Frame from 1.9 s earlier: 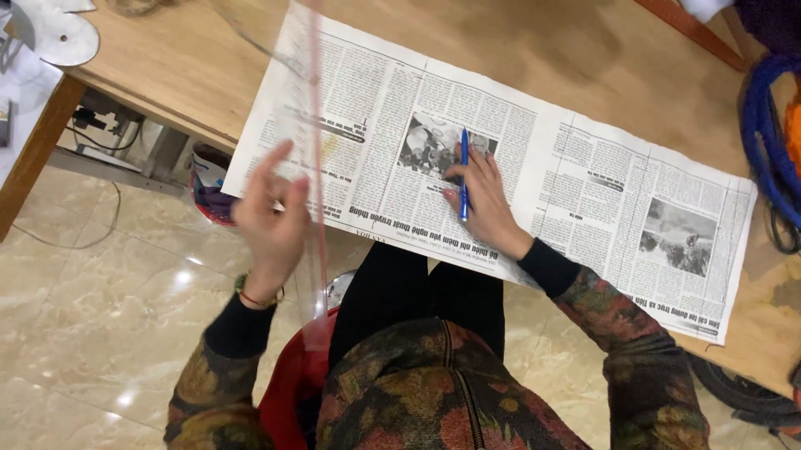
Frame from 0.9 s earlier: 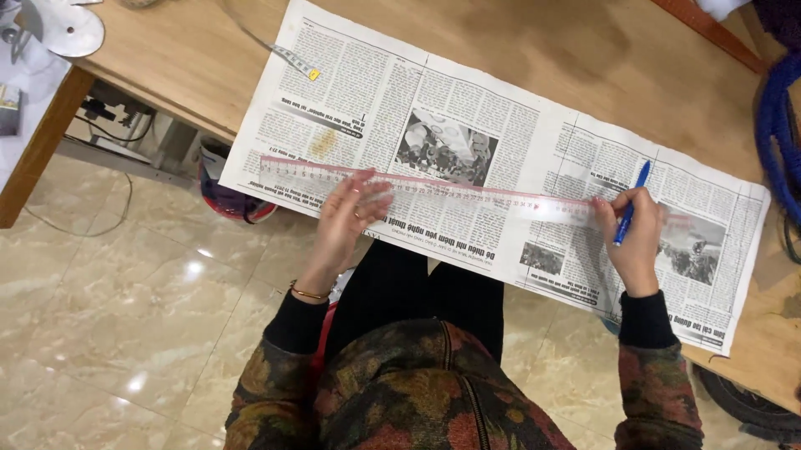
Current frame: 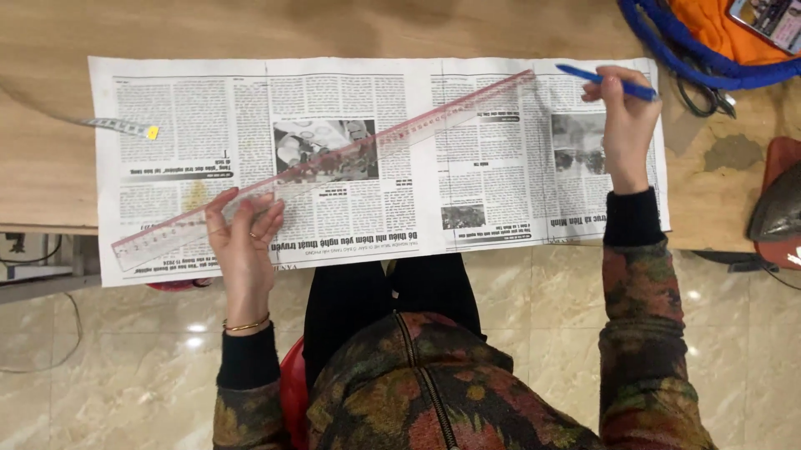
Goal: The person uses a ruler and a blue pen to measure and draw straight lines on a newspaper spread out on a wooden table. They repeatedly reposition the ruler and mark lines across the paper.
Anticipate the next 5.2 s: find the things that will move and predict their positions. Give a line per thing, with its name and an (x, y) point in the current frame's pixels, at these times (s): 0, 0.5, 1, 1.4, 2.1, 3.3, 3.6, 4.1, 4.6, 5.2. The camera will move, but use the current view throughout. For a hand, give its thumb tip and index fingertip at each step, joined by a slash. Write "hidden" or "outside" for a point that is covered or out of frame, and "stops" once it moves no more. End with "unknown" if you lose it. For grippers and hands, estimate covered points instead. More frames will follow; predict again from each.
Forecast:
clear ruler with red edge: (332, 169) (333, 162) (334, 154) (336, 149) (326, 143) (323, 132) (322, 125) (320, 116) (320, 113) (269, 120)
blue pen: (607, 82) (598, 81) (583, 66) (580, 63) (571, 62) (569, 66) (545, 68) (508, 76) (487, 79) (493, 84)
left hand: (247, 200)/(235, 194) (260, 182)/(241, 173) (261, 169)/(216, 155) (265, 161)/(238, 150) (261, 152)/(232, 132) (254, 140)/(231, 115) (255, 129)/(229, 106) (252, 114)/(230, 92) (253, 108)/(231, 84) (178, 113)/(149, 110)
right hand: (605, 73)/(596, 76) (604, 66)/(604, 76) (592, 48)/(587, 59) (585, 42)/(579, 59) (573, 41)/(571, 59) (573, 50)/(564, 61) (546, 56)/(541, 64) (509, 60)/(506, 70) (486, 65)/(484, 74) (499, 65)/(499, 79)

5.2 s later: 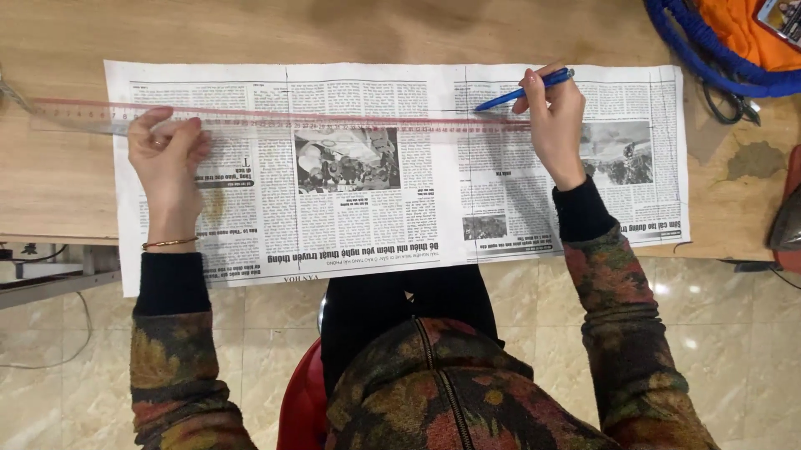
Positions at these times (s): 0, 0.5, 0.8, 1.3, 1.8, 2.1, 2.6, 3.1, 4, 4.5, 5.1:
clear ruler with red edge: (288, 125) (284, 117) (279, 113) (273, 108) (280, 103) (283, 104) (296, 107) (302, 108) (321, 131) (378, 153) (326, 135)
blue pen: (522, 91) (516, 90) (514, 90) (508, 90) (470, 88) (470, 87) (408, 80) (371, 77) (616, 128) (623, 100) (674, 237)
folded newspaper sheet: (404, 171) (404, 171) (404, 171) (404, 171) (404, 171) (404, 171) (404, 171) (404, 171) (404, 171) (404, 171) (385, 167)
left hand: (197, 119)/(168, 115) (216, 108)/(183, 100) (208, 102)/(176, 96) (210, 96)/(181, 86) (214, 88)/(185, 82) (215, 86)/(187, 81) (219, 93)/(192, 93) (221, 92)/(196, 91) (237, 126)/(213, 120) (297, 157)/(283, 148) (237, 151)/(223, 145)
right hand: (530, 73)/(529, 87) (521, 71)/(521, 86) (516, 70)/(518, 85) (512, 73)/(513, 84) (474, 75)/(472, 81) (464, 73)/(466, 83) (404, 68)/(403, 76) (364, 67)/(362, 73) (625, 114)/(618, 126) (637, 99)/(625, 97) (660, 231)/(644, 215)

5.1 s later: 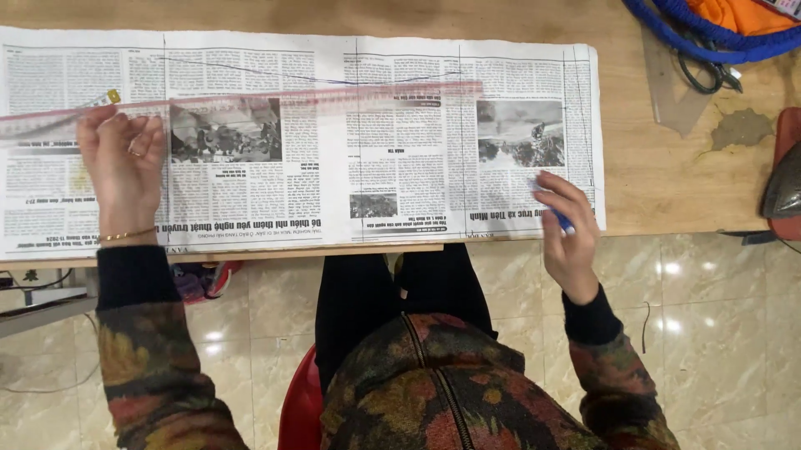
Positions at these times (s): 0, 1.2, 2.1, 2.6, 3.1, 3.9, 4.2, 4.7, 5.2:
clear ruler with red edge: (232, 108) (594, 265) (623, 341) (624, 345) (625, 345) (626, 350) (624, 346) (623, 348) (628, 326)
blue pen: (559, 215) (607, 312) (627, 361) (632, 353) (631, 355) (686, 342) (706, 235) (714, 225) (642, 328)
folded newspaper sheet: (285, 140) (358, 145) stops
left hand: (124, 116)/(109, 110) (559, 240)/(570, 216) (606, 235)/(614, 207) (606, 237)/(615, 213) (607, 238)/(616, 217) (603, 237)/(613, 218) (605, 237)/(615, 217) (608, 245)/(611, 226) (610, 231)/(606, 189)
right hand: (544, 208)/(533, 191) (583, 300)/(607, 275) (601, 351)/(625, 328) (606, 342)/(630, 318) (606, 343)/(629, 319) (676, 323)/(677, 297) (729, 236)/(700, 221) (726, 216)/(708, 216) (610, 332)/(633, 297)

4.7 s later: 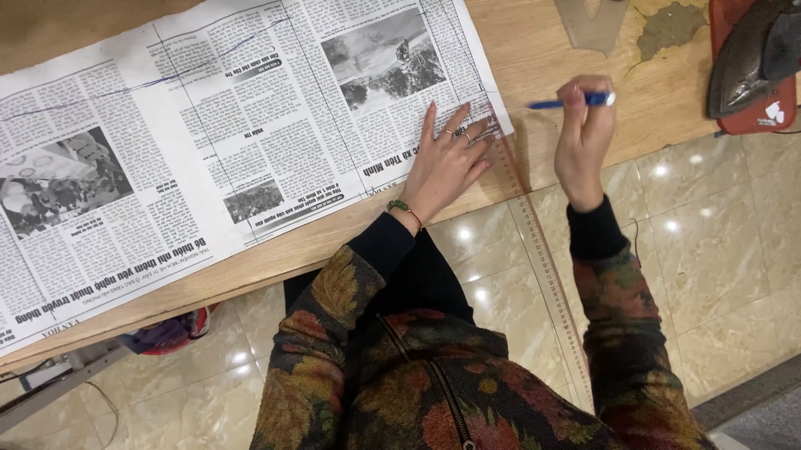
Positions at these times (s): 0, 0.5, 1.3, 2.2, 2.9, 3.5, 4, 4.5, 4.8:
clear ruler with red edge: (538, 262) (537, 239) (545, 257) stops
blue pen: (571, 101) (553, 235) (555, 261) (553, 255) (553, 254) (565, 241) (553, 89) (530, 50) (530, 50)
left hand: (492, 161)/(490, 139) (488, 146)/(469, 101) (486, 152)/(491, 129) (486, 150)/(490, 125) stops
right hand: (575, 87)/(564, 94) (523, 250)/(539, 205) (533, 269)/(548, 222) (532, 264)/(545, 216) (532, 264)/(546, 216) (546, 239)/(556, 203) (557, 78)/(541, 83) (513, 41)/(519, 61) (510, 43)/(519, 61)

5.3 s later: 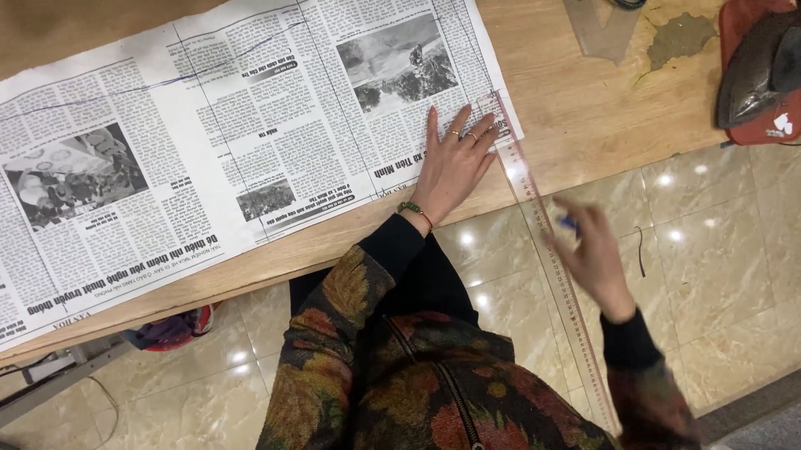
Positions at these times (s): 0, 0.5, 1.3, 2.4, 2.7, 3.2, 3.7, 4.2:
clear ruler with red edge: (553, 262) (540, 223) (518, 191) (528, 187) (528, 187) (528, 188) (509, 201) (505, 200)
blue pen: (569, 222) (556, 236) (522, 215) (538, 215) (538, 215) (536, 215) (516, 221) (513, 225)
left hand: (494, 155)/(496, 132) (489, 145)/(487, 107) (477, 101)/(459, 55) (492, 99)/(473, 55) (493, 98)/(474, 55) (492, 99)/(473, 54) (470, 112)/(455, 64) (468, 111)/(450, 68)
right hand: (539, 232)/(554, 205) (531, 242)/(541, 199) (504, 217)/(519, 168) (516, 215)/(533, 175) (516, 215)/(533, 174) (515, 214)/(529, 174) (495, 221)/(511, 178) (495, 224)/(511, 178)

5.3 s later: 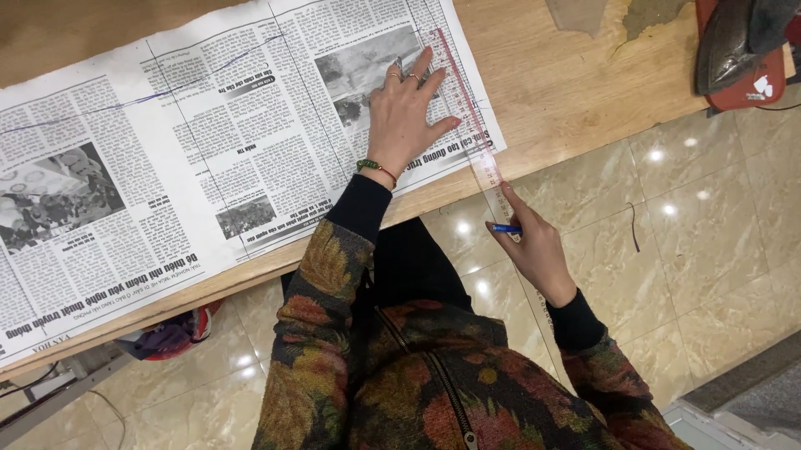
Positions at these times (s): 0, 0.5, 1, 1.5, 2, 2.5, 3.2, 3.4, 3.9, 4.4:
clear ruler with red edge: (498, 202) (497, 203) (503, 209) (504, 206) (502, 207) (502, 206) (495, 172) (487, 129) (480, 121) (479, 122)
blue pen: (506, 229) (509, 219) (561, 182) outside outside (532, 37) (519, 212) (519, 186) (506, 182) (500, 179)
left hand: (459, 119)/(441, 70) (468, 123)/(443, 73) (475, 132)/(446, 73) (473, 132)/(445, 72) (473, 131)/(445, 73) (475, 132)/(448, 70) (450, 91)/(426, 29) (445, 82)/(420, 38) (444, 91)/(415, 49) (444, 92)/(419, 46)
right hand: (490, 229)/(505, 183) (491, 226)/(503, 181) (540, 162)/(531, 138) outside/(457, 7) outside/(448, 8) (503, 41)/(496, 40) (504, 221)/(514, 183) (502, 196)/(513, 157) (497, 191)/(505, 148) (493, 189)/(502, 144)

